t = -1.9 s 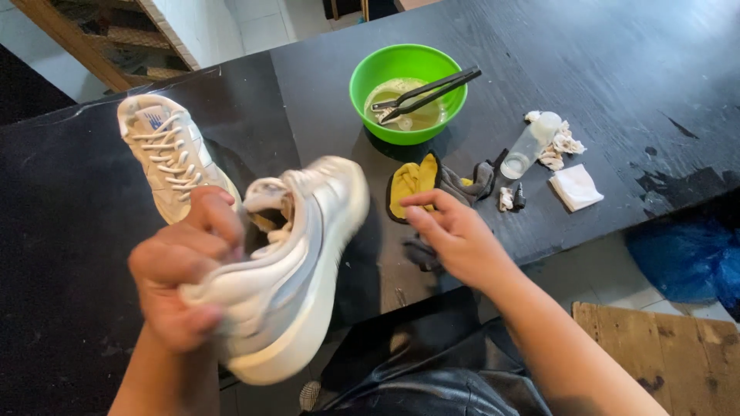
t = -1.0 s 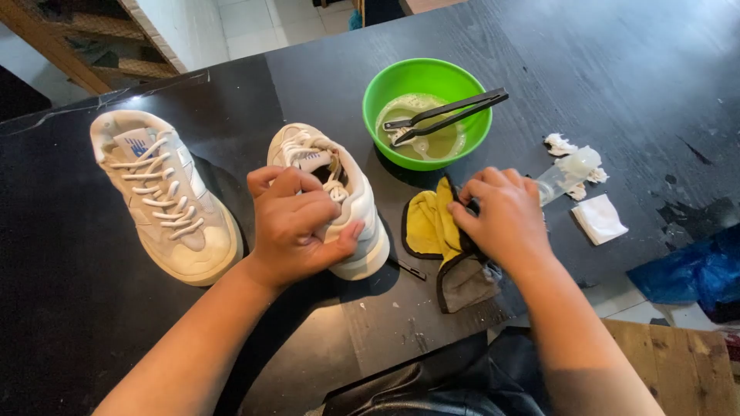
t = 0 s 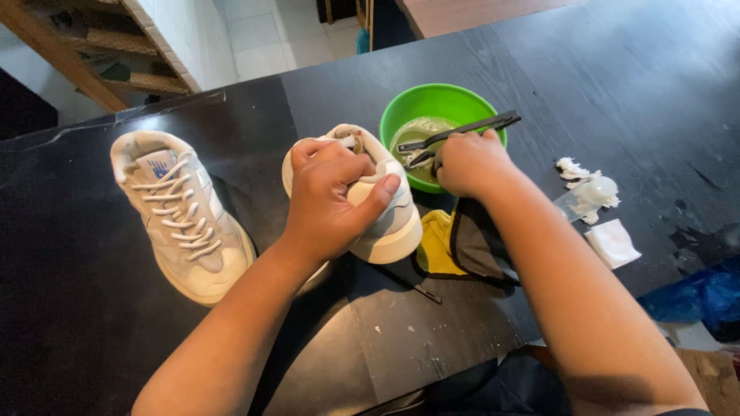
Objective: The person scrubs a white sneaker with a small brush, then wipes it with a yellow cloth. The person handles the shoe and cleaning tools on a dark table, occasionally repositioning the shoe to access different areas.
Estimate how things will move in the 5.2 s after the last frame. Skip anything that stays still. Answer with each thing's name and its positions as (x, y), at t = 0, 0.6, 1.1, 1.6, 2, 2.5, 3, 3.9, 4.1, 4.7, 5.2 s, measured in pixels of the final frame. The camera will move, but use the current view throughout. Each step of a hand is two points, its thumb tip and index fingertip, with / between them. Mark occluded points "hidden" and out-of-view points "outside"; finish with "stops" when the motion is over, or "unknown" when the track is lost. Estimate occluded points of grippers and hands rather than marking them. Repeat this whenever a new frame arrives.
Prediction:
white and beige sneaker: (358, 191) (354, 190) (357, 194) (372, 216) (360, 218) (357, 221) (357, 221) (359, 225) (363, 225) (376, 224) (385, 222)
yellow and gray cloth: (460, 243) (459, 243) (447, 247) (429, 244) (410, 249) (447, 269) (438, 267) (418, 263) (438, 286) (449, 249) (449, 251)
left hand: (393, 180)/(369, 191) (399, 175)/(372, 195) (353, 164)/(372, 191) (368, 205)/(397, 229) (375, 208)/(407, 237) (386, 211)/(408, 249) (398, 214)/(413, 253) (395, 218)/(418, 254) (390, 211)/(414, 251) (371, 199)/(406, 240) (374, 198)/(405, 242)
right hand: (442, 167)/(446, 169) (485, 191)/(462, 177) (460, 245)/(446, 235) (423, 266)/(400, 249) (413, 249)/(397, 255) (436, 281)/(460, 262) (435, 269)/(426, 271) (409, 273)/(404, 273) (430, 291)/(429, 292) (453, 258)/(446, 261) (450, 256)/(443, 259)

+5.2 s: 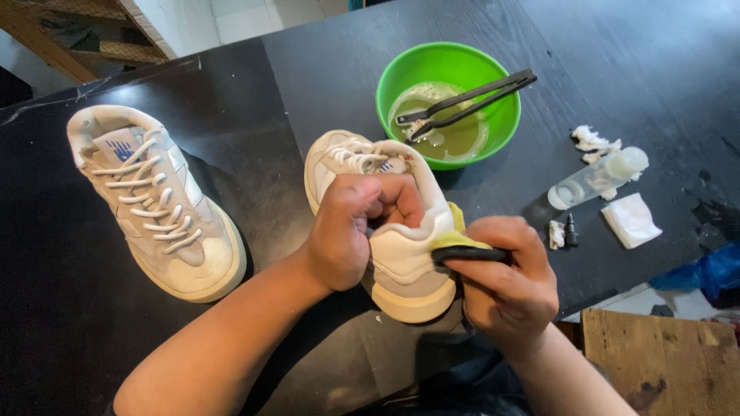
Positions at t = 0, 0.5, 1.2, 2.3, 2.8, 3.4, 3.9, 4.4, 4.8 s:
white and beige sneaker: (384, 214) (389, 215) (400, 225) (408, 222) (371, 234) (330, 261) (325, 266) (257, 313) (323, 373)
yellow and gray cloth: (460, 245) (459, 237) (466, 249) (468, 246) (472, 262) (475, 257) (458, 261) (462, 235) (466, 235)
left hand: (369, 185)/(408, 235) (364, 189)/(405, 233) (371, 198)/(415, 250) (382, 207)/(418, 257) (417, 356)/(373, 325) (322, 366)/(303, 343) (300, 373)/(295, 365) outside outside
right hand: (460, 248)/(451, 253) (449, 247)/(447, 243) (462, 258)/(455, 264) (473, 259)/(464, 267) (548, 215)/(548, 197) (521, 215)/(544, 185) (479, 226)/(475, 199) (439, 243)/(429, 222) (432, 248)/(428, 232)

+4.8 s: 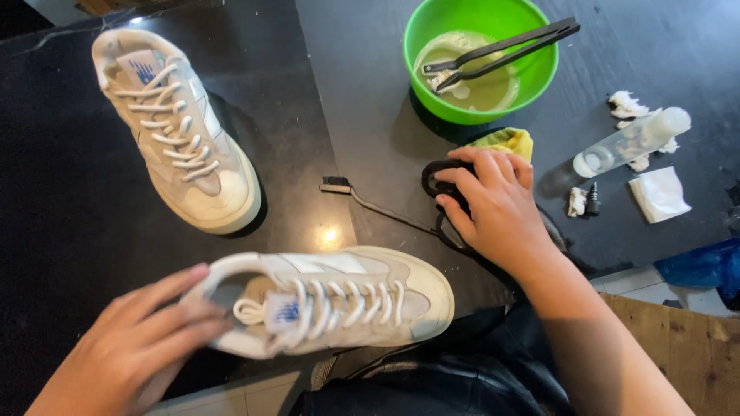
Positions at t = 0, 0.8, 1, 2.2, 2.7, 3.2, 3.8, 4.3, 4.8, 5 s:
white and beige sneaker: (324, 303) (329, 294) (326, 292) (331, 266) (330, 263) (329, 267) (330, 264) (330, 269) stops
yellow and gray cloth: (480, 185) (473, 185) (474, 188) (498, 190) (501, 185) (509, 197) (517, 192) (515, 187) (519, 189) (522, 192)
left hand: (191, 355)/(228, 330) (276, 296)/(275, 303) (325, 283)/(283, 306) (329, 249)/(310, 276) (322, 245)/(309, 261) (318, 249)/(310, 259) (317, 247)/(309, 258) (315, 250)/(305, 267) stops
right hand: (443, 196)/(441, 180) (467, 192)/(490, 147) (473, 179)/(476, 153) (515, 237)/(528, 210) (466, 254)/(449, 249) (471, 261)/(449, 259) (459, 253)/(441, 248) stops

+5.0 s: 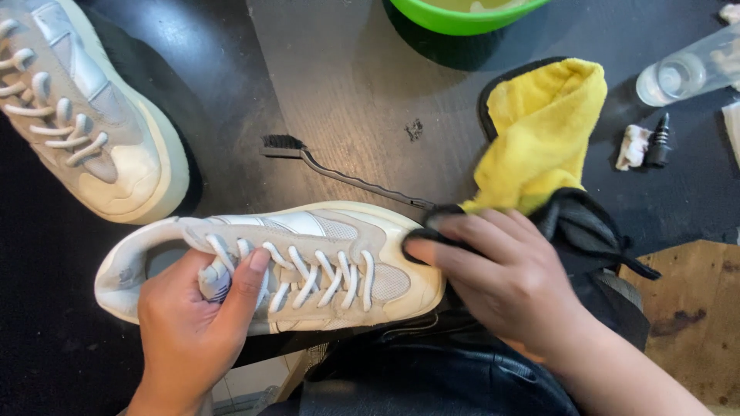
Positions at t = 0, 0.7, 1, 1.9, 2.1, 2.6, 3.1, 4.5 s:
yellow and gray cloth: (541, 156) (529, 163) (536, 163) (542, 158) (546, 161) (529, 139) (551, 180) (537, 215)
left hand: (257, 258)/(247, 272) (256, 257)/(252, 262) (258, 256)/(250, 270) (258, 254)/(247, 272) (259, 252)/(249, 268) (257, 250)/(251, 265) (257, 247)/(246, 270) (263, 247)/(237, 286)
right hand: (446, 251)/(415, 247) (472, 261)/(419, 265) (445, 245)/(389, 250) (436, 239)/(403, 235) (465, 255)/(426, 250) (418, 222)/(382, 222) (449, 257)/(409, 255) (424, 324)/(424, 323)

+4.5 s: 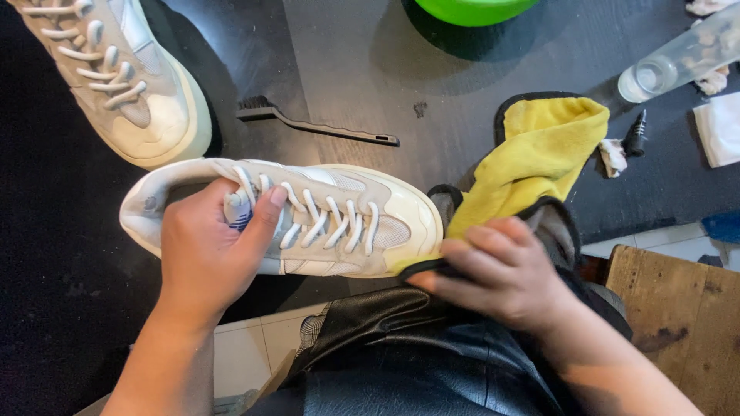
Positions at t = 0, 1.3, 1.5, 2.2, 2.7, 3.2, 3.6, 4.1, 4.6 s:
yellow and gray cloth: (526, 179) (529, 173) (541, 166) (543, 154) (533, 183) (532, 190) (583, 160) (608, 123) (573, 161)
left hand: (276, 191)/(248, 228) (276, 190)/(248, 228) (278, 190)/(247, 230) (277, 189)/(247, 228) (278, 188)/(247, 228) (279, 189)/(239, 232) (278, 188)/(239, 233) (274, 186)/(244, 228) (244, 203)/(224, 230)
right hand: (417, 280)/(419, 275) (433, 253)/(408, 255) (465, 242)/(436, 246) (462, 220)/(424, 224) (410, 287)/(437, 288) (406, 283)/(405, 285) (491, 244)/(458, 252) (473, 172)/(442, 154) (461, 225)/(453, 202)

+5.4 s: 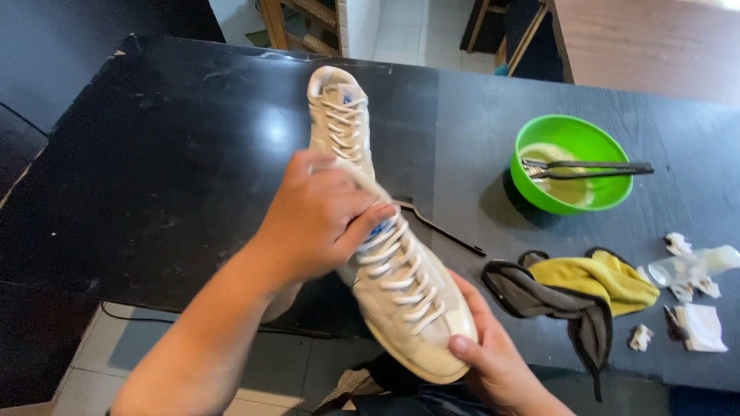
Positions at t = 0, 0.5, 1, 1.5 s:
white and beige sneaker: (391, 277) (437, 124) (400, 120) (403, 118)
white and beige sneaker: (341, 121) (343, 144) (354, 147) (353, 146)
left hand: (389, 205)/(379, 211) (341, 78)/(338, 63) (354, 77)/(356, 94) (377, 105)/(371, 88)
right hand: (453, 339)/(438, 273) (463, 177)/(475, 160) (412, 153)/(438, 147) (445, 198)/(454, 174)

